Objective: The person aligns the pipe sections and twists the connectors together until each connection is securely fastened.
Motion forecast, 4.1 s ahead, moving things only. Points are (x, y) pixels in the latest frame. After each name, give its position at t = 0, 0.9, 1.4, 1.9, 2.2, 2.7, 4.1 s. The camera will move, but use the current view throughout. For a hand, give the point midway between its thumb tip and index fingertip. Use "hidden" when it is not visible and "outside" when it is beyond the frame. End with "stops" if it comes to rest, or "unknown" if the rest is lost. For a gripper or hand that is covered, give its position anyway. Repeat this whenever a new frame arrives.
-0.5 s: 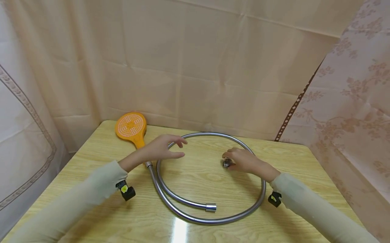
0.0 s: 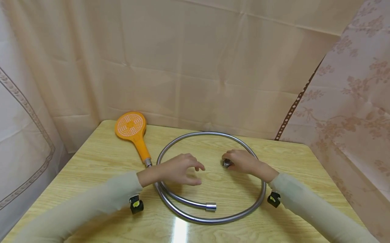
small chrome valve connector: (226, 163) (226, 163) (226, 163) (226, 163) (226, 163) (225, 163) (221, 153)
left hand: (203, 176) (208, 201) (206, 193) (201, 184) (196, 177) (198, 167) (200, 156)
right hand: (227, 165) (226, 165) (226, 165) (226, 166) (225, 166) (225, 166) (219, 155)

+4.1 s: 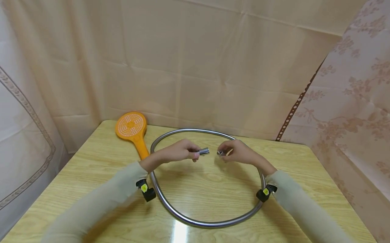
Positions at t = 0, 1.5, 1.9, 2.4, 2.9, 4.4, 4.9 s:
small chrome valve connector: (222, 153) (223, 121) (225, 118) (222, 117) stops
left hand: (201, 156) (208, 132) stops
right hand: (220, 155) (225, 118) (227, 116) (223, 116) (224, 115) (220, 115) (220, 117)

